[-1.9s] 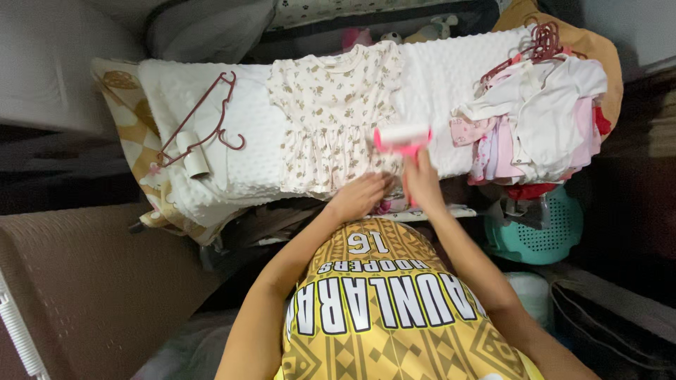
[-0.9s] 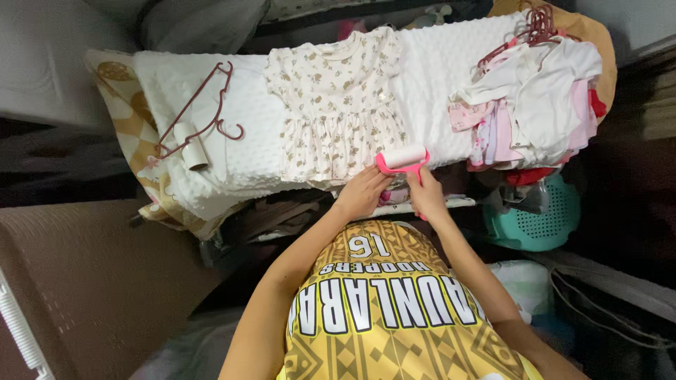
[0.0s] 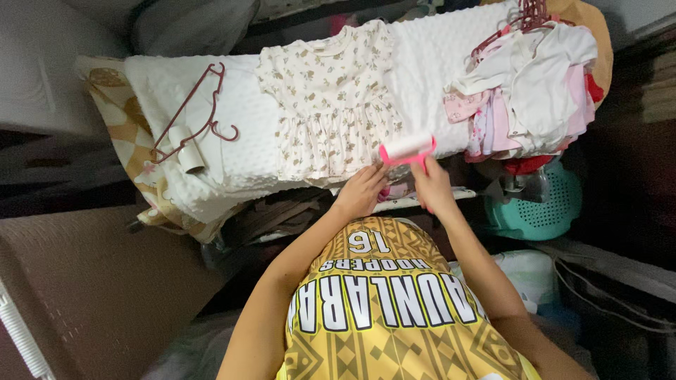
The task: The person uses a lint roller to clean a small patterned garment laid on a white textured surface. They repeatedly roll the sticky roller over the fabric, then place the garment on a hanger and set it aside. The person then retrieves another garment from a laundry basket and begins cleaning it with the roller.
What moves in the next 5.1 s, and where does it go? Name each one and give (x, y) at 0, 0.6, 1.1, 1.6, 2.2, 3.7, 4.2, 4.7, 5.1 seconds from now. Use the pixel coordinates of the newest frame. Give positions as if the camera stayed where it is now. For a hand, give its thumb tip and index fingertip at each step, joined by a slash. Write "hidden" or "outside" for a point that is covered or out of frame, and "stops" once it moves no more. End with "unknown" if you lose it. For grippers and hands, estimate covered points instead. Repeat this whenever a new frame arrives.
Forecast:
pink lint roller: (410, 155) (390, 86) (374, 162) (352, 89) (354, 158) (299, 100) (304, 157) (346, 154) (335, 151)
left hand: (375, 195)/(384, 178) (374, 195)/(383, 178) (354, 199)/(359, 183) (355, 203)/(357, 190) (336, 196)/(338, 170) (316, 206)/(323, 183) (282, 173)/(280, 149) (284, 164)/(279, 144) (283, 163)/(269, 141)
right hand: (413, 162)/(415, 165) (392, 92)/(392, 99) (374, 170)/(378, 171) (351, 96)/(360, 96) (357, 172)/(360, 175) (300, 107)/(307, 112) (311, 160)/(324, 166) (356, 157)/(373, 159) (346, 152)/(355, 151)

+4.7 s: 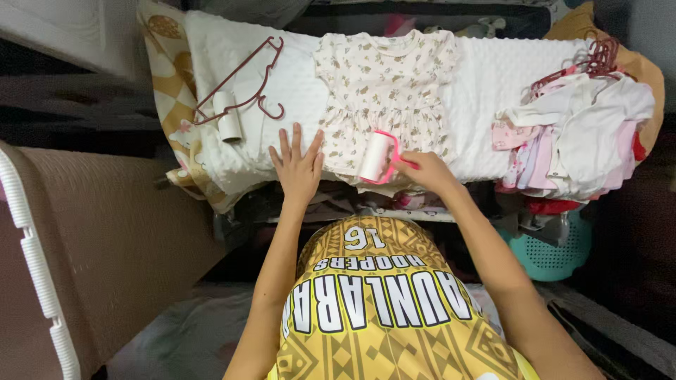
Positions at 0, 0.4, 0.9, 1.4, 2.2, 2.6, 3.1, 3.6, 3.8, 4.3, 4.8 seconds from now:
pink lint roller: (386, 158) (379, 154) (386, 149) (409, 153) (441, 154) (499, 156) (457, 159) (488, 131) (498, 126) stops
left hand: (321, 153)/(321, 132) (320, 152)/(312, 127) (318, 152)/(309, 126) (384, 146)/(380, 119) (409, 140)/(398, 113) (412, 140)/(400, 113) (411, 139)/(400, 113) (389, 134)/(389, 122) (360, 114)/(361, 111) (349, 47)/(353, 41) (384, 93)/(384, 58)
right hand: (394, 164)/(408, 170) (389, 158)/(396, 158) (395, 154)/(408, 161) (421, 156)/(431, 160) (445, 156)/(450, 156) (502, 159)/(516, 164) (464, 161)/(465, 163) (487, 142)/(490, 149) (462, 123)/(463, 124) (458, 58)/(451, 57) (397, 81)/(410, 49)

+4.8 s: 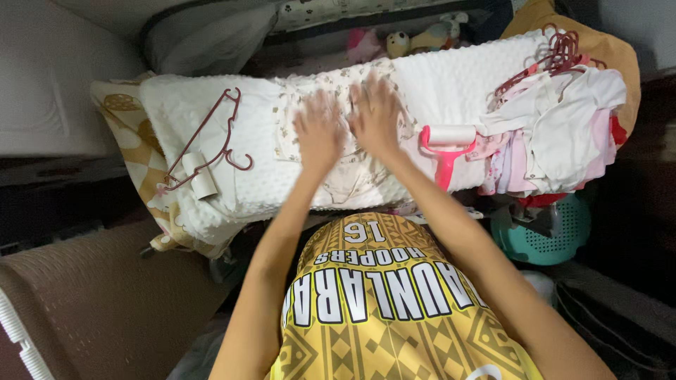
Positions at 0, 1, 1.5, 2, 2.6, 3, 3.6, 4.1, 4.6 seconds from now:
pink lint roller: (448, 147) (461, 149) (440, 157) (374, 178) (341, 181) (347, 192) (335, 146) (407, 143) (317, 142)
cream floral baby dress: (346, 132) (352, 129) (356, 133) (345, 132) (334, 131) (321, 133) stops
left hand: (341, 128)/(333, 96) (358, 166)/(356, 162) (351, 163)/(349, 158) (344, 169)/(346, 153) (326, 118)/(326, 115) (307, 147)/(311, 141) (294, 150)/(277, 122) (280, 148)/(265, 117) (276, 155)/(267, 121)
right hand: (352, 113)/(356, 83) (453, 163)/(487, 147) (439, 170)/(448, 166) (378, 190)/(388, 184) (352, 191)/(362, 186) (358, 200)/(367, 193) (350, 142)/(348, 135) (422, 140)/(429, 142) (333, 138)/(338, 140)

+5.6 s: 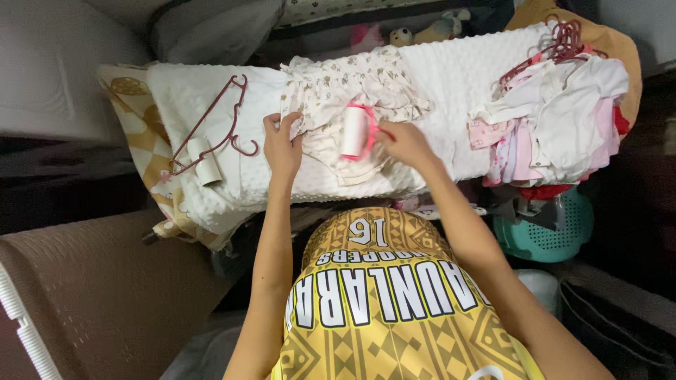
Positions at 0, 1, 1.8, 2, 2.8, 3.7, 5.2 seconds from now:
pink lint roller: (363, 133) (382, 188) (351, 163) (371, 158) (365, 164) (429, 140) (432, 136)
cream floral baby dress: (346, 109) (345, 123) (347, 114) (347, 114) (347, 114) (347, 115) (344, 118)
left hand: (295, 136)/(296, 114) (348, 205)/(349, 202) (329, 162)/(330, 149) (331, 161)/(331, 141) (330, 159)/(330, 139) (305, 133)/(273, 118) (328, 188)/(310, 155)
right hand: (376, 135)/(379, 142) (399, 200)/(400, 188) (361, 162)/(372, 163) (377, 159)/(390, 166) (378, 163)/(377, 163) (429, 139)/(447, 117) (330, 157)/(315, 152)

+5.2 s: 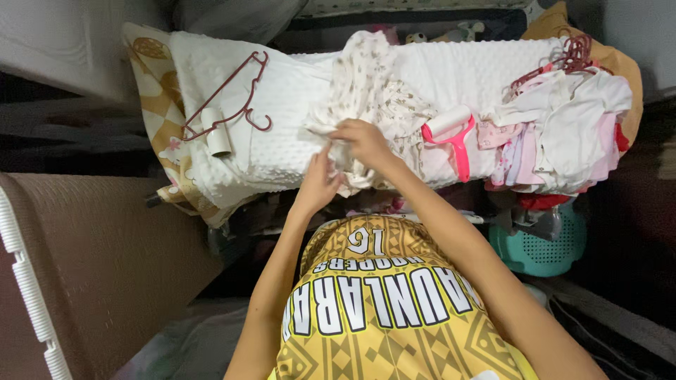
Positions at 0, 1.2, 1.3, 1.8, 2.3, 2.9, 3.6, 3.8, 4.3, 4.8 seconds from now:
pink lint roller: (452, 133) (452, 133) (455, 132) (469, 128) (501, 143) (443, 134) (367, 150) (344, 128) (320, 89) (343, 130)
cream floral baby dress: (368, 106) (411, 132) (399, 122) (399, 122) (399, 122) (396, 125) (372, 130) stops
left hand: (342, 175)/(328, 140) (331, 94)/(319, 82) (324, 98)/(296, 77) (376, 159)/(358, 126) (410, 178)/(409, 144) (340, 154)/(330, 151) (344, 160)/(305, 132) (345, 169)/(300, 141) (347, 171)/(302, 141) (347, 176)/(303, 144)
right hand: (347, 144)/(333, 138) (486, 108)/(512, 85) (457, 111)/(479, 82) (456, 147)/(476, 129) (486, 155)/(501, 154) (436, 149)/(448, 147) (372, 158)/(377, 161) (351, 137)/(358, 142) (325, 102)/(328, 102) (344, 143)/(347, 146)

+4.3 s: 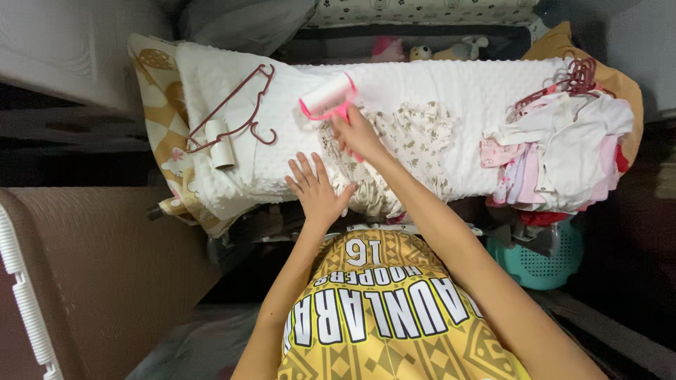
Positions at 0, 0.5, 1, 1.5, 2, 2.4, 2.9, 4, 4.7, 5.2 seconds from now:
pink lint roller: (332, 103) (353, 144) (336, 99) (344, 146) (358, 149) (376, 148) (375, 151) (398, 174) (411, 150) (411, 121)
left hand: (355, 184)/(312, 154) (355, 190)/(313, 157) (357, 191)/(326, 157) (353, 190)/(309, 157) (354, 182)/(327, 144) (362, 191)/(334, 141) (361, 188)/(328, 139) (386, 185)/(358, 141) stops
right hand: (336, 116)/(338, 116) (354, 157)/(355, 160) (339, 109)/(340, 117) (350, 157)/(348, 156) (364, 161)/(359, 158) (376, 158)/(375, 162) (379, 162)/(377, 166) (398, 183)/(397, 189) (411, 162)/(410, 169) (405, 130)/(408, 138)

